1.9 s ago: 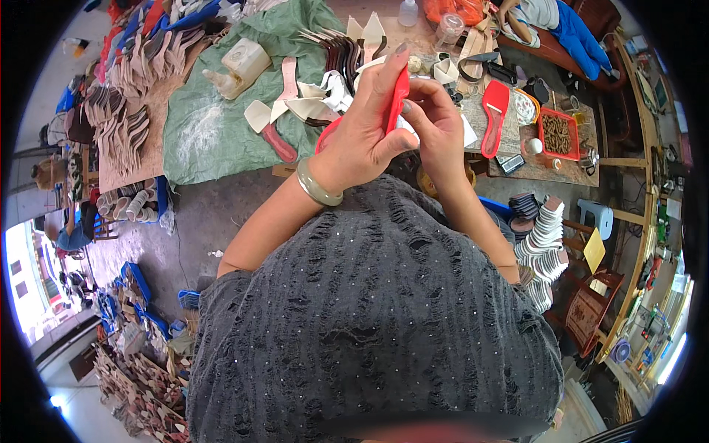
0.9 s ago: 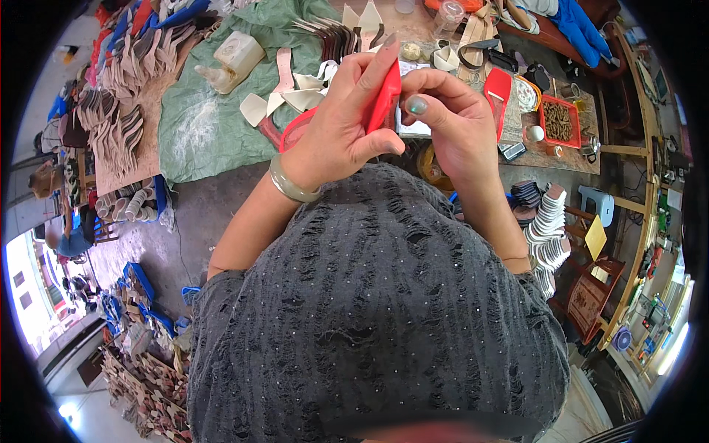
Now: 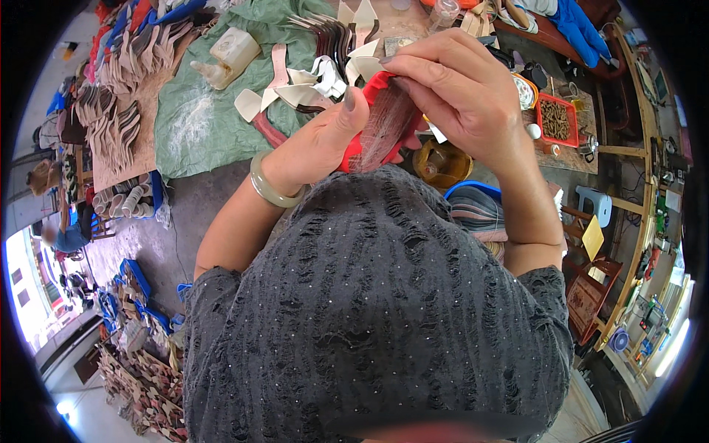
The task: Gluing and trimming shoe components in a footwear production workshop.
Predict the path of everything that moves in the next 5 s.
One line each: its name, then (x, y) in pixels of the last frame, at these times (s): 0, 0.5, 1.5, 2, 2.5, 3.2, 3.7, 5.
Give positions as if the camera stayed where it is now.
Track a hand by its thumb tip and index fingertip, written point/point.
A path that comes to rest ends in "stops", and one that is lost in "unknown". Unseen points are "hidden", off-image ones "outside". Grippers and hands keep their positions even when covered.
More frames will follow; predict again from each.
red-edged shoe insole with mesh backing: (384, 124) (382, 132) (387, 96) (379, 91) (381, 96) (362, 111) (382, 100) (381, 87)
left hand: (351, 87)/(413, 106) (365, 82)/(417, 110) (431, 160)/(422, 51) (401, 152)/(385, 42) (321, 28)/(411, 37) (325, 65)/(355, 88) (319, 60)/(360, 95) (338, 63)/(357, 63)
right hand: (411, 84)/(400, 66) (412, 76)/(403, 62) (433, 106)/(413, 107) (416, 104)/(423, 95) (412, 116)/(411, 84) (383, 123)/(392, 92) (406, 111)/(414, 81) (401, 105)/(414, 75)

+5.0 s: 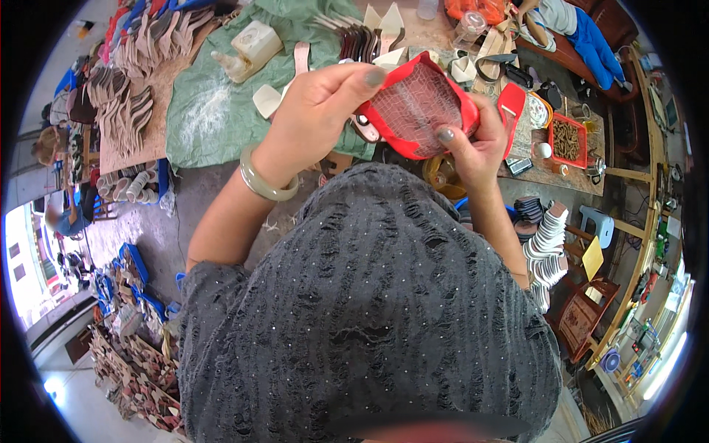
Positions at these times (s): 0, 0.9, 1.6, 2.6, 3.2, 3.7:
red-edged shoe insole with mesh backing: (418, 109) (388, 100) (391, 109) (394, 115) (402, 122) (384, 137)
left hand: (384, 82)/(396, 81) (384, 79)/(385, 53) (395, 84)/(395, 57) (399, 106)/(394, 74) (410, 190)/(426, 56) (413, 207)/(389, 79)
right hand: (434, 128)/(448, 98) (406, 71)/(394, 41) (429, 74)/(426, 54) (447, 82)/(426, 73) (412, 108)/(402, 76) (412, 138)/(394, 131)

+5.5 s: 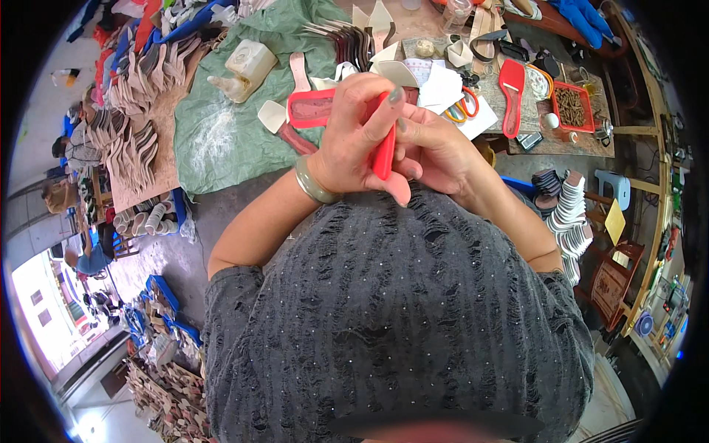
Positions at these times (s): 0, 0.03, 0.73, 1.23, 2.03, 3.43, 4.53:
red-edged shoe insole with mesh backing: (379, 124) (379, 126) (371, 114) (369, 109) (387, 101) (378, 114) (382, 110)
left hand: (408, 210)/(415, 97) (407, 209)/(408, 93) (356, 111)/(374, 85) (350, 91)/(372, 77) (363, 75)/(376, 74) (363, 84)/(370, 81) (341, 66)/(365, 66)
right hand: (400, 109)/(387, 125) (398, 111)/(389, 127) (397, 103)/(397, 66) (405, 80)/(390, 63) (433, 47)/(412, 43) (397, 73)/(390, 77) (426, 84)/(407, 109)

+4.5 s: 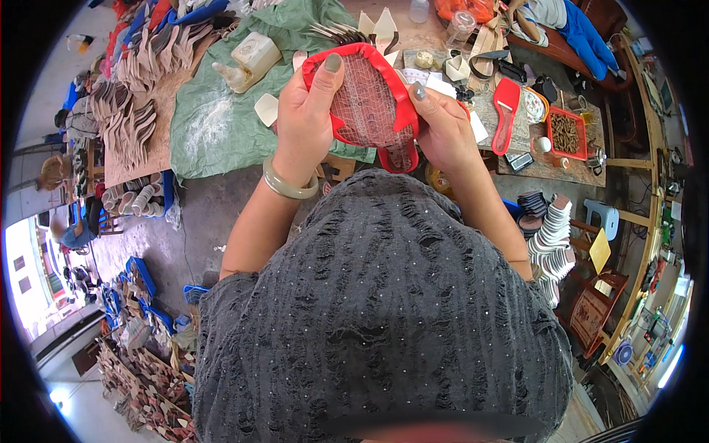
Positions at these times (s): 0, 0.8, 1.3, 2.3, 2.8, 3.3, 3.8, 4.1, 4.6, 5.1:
red-edged shoe insole with mesh backing: (366, 105) (369, 111) (365, 129) (412, 167) (451, 161) stops
scissors with orange and yellow handles: (418, 102) (418, 102) (418, 102) (485, 102) (521, 131) (510, 119) (516, 110) (510, 106) (506, 112) (510, 123)
left hand: (330, 60)/(354, 63) (330, 99)/(361, 91) (361, 140)/(373, 137) (416, 163)/(420, 157) (455, 157)/(460, 161) stops
right hand: (411, 85)/(390, 108) (388, 131)/(377, 130) (394, 130)/(380, 135) (487, 97)/(484, 88) (497, 159)/(514, 139) (494, 137)/(502, 128) (499, 132)/(512, 125) (490, 130)/(503, 123) (488, 137)/(504, 131) (493, 143)/(508, 142)

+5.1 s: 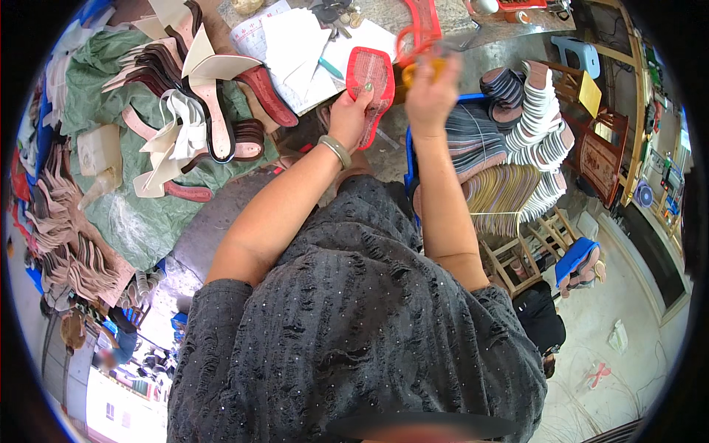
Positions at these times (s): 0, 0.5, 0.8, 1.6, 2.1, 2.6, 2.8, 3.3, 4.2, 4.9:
scissors with orange and yellow handles: (432, 53) (444, 55) (447, 48) (406, 11) (383, 24) (397, 12) (383, 21) (387, 25) (401, 32) (375, 21)
right hand: (416, 58)/(439, 44) (425, 64)/(450, 50) (430, 57)/(453, 45) (402, 21)/(417, 0) (394, 25)/(409, 7) (398, 12)/(400, 4) (381, 28)/(391, 10) (399, 24)/(405, 14) (395, 40)/(407, 26) (377, 28)/(389, 10)

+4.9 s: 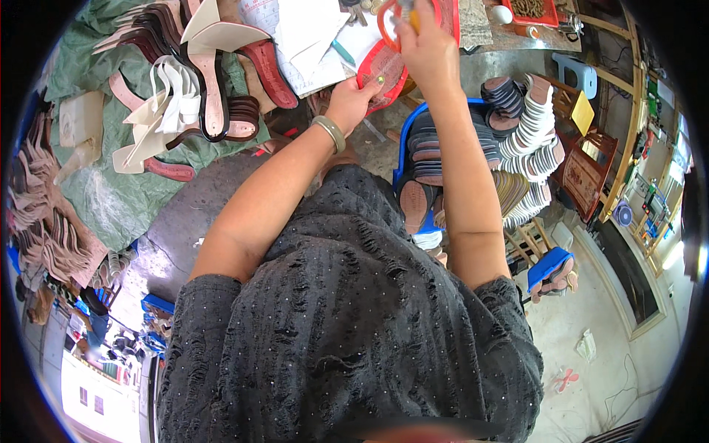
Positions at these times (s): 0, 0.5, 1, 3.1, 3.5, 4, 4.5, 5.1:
red-edged shoe insole with mesh backing: (382, 75) (384, 77) (384, 78) (383, 80) (376, 79) (385, 77) (358, 114) (175, 145)
scissors with orange and yellow handles: (404, 14) (409, 15) (411, 16) (400, 26) (391, 35) (441, 50) (438, 73) (380, 39)
left hand: (378, 82)/(384, 82) (382, 83)/(387, 84) (381, 81)/(386, 82) (384, 79)/(387, 83) (385, 80)/(387, 85) (383, 82)/(385, 84) (354, 143)/(351, 117) (215, 157)/(193, 144)
right hand: (403, 22)/(419, 6) (419, 15)/(431, 1) (401, 25)/(417, 8) (386, 43)/(401, 22) (384, 43)/(400, 27) (433, 56)/(441, 45) (435, 74)/(433, 64) (371, 20)/outside

